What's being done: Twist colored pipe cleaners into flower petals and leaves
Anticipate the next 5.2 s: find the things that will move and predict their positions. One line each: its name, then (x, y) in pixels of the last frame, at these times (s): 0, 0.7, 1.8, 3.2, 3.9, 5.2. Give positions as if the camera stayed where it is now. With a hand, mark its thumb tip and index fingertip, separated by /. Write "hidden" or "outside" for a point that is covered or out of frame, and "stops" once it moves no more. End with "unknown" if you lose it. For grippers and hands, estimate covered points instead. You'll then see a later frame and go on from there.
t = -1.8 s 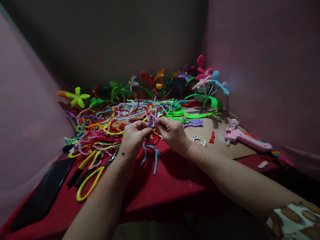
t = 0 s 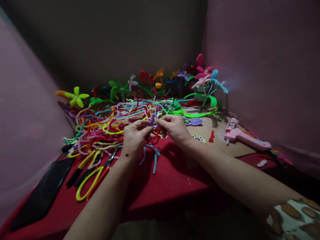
small folded purple pipe cleaner petal: (153, 121) (157, 123) (157, 125) (153, 126) (155, 127) (154, 123)
left hand: (157, 127)/(154, 125) (158, 128)/(158, 129) (161, 132)/(159, 135) (157, 130)/(153, 135) (159, 133)/(157, 135) (156, 125)/(154, 128)
right hand: (156, 119)/(160, 125) (156, 120)/(159, 124) (157, 120)/(159, 122) (155, 123)/(156, 126) (156, 122)/(159, 127) (152, 130)/(152, 125)

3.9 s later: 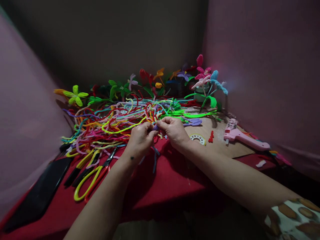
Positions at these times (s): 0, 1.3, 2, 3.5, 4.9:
small folded purple pipe cleaner petal: (155, 127) (154, 123) (150, 129) hidden (158, 118)
left hand: (159, 133)/(157, 135) (156, 125)/(154, 128) (151, 123)/(150, 127) (153, 132)/(148, 136) (157, 126)/(155, 133)
right hand: (156, 121)/(159, 127) (152, 130)/(152, 125) (147, 133)/(152, 139) (146, 138)/(154, 143) (155, 123)/(159, 130)

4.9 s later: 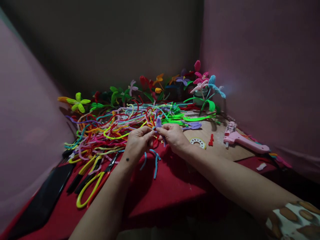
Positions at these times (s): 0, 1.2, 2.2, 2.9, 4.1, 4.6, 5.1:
small folded purple pipe cleaner petal: (158, 123) (164, 121) (153, 131) (150, 135) (157, 128) stops
left hand: (158, 132)/(156, 138) (166, 133)/(163, 135) (155, 131)/(155, 134) (144, 124)/(145, 129) (157, 135)/(153, 140) (155, 134)/(155, 138) (152, 130)/(153, 131)
right hand: (156, 128)/(159, 135) (160, 123)/(165, 131) (154, 137)/(159, 142) (151, 142)/(157, 145) (154, 134)/(157, 136) (158, 134)/(157, 137) (158, 130)/(157, 132)

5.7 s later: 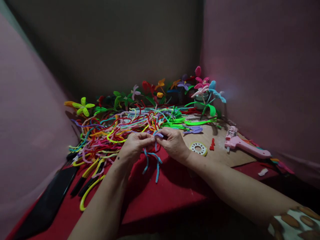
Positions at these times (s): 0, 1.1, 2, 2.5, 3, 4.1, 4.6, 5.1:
small folded purple pipe cleaner petal: (158, 135) (158, 135) (159, 132) (163, 132) (164, 130) (162, 131) stops
left hand: (156, 140)/(154, 144) (156, 142)/(155, 145) (156, 139)/(158, 144) (155, 142)/(155, 144) (158, 139)/(159, 139) (159, 138)/(160, 143) (157, 140)/(157, 141) (160, 138)/(158, 144)
right hand: (158, 137)/(156, 140) (158, 139)/(157, 142) (159, 136)/(158, 137) (162, 136)/(168, 137) (163, 133)/(169, 134) (162, 135)/(163, 137) (159, 132)/(164, 136) (164, 124)/(164, 133)

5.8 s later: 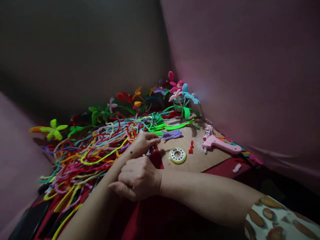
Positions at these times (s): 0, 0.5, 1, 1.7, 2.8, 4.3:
small folded purple pipe cleaner petal: (166, 137) (174, 139) stops
left hand: (162, 140)/(160, 145) (151, 124)/(150, 126) (131, 120)/(133, 119) (151, 117)/(152, 118) (149, 118)/(151, 119) (127, 144)/(129, 145)
right hand: (108, 190)/(123, 185) (109, 185)/(126, 182) (111, 195)/(126, 194) (114, 186)/(128, 186) unknown

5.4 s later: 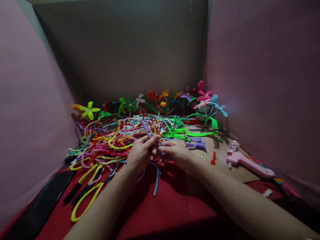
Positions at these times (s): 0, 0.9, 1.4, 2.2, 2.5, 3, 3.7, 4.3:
long purple pipe cleaner: (151, 136) (150, 137) (148, 136) (149, 129) (150, 129) (150, 129) (151, 133) (154, 135)
left hand: (157, 136)/(160, 139) (155, 135)/(156, 138) (152, 133)/(154, 135) (159, 140)/(158, 142) stops
right hand: (159, 151)/(156, 154) (158, 152)/(157, 154) (158, 152)/(158, 156) (159, 149)/(158, 148) (159, 152)/(158, 149) (160, 150)/(159, 152) stops

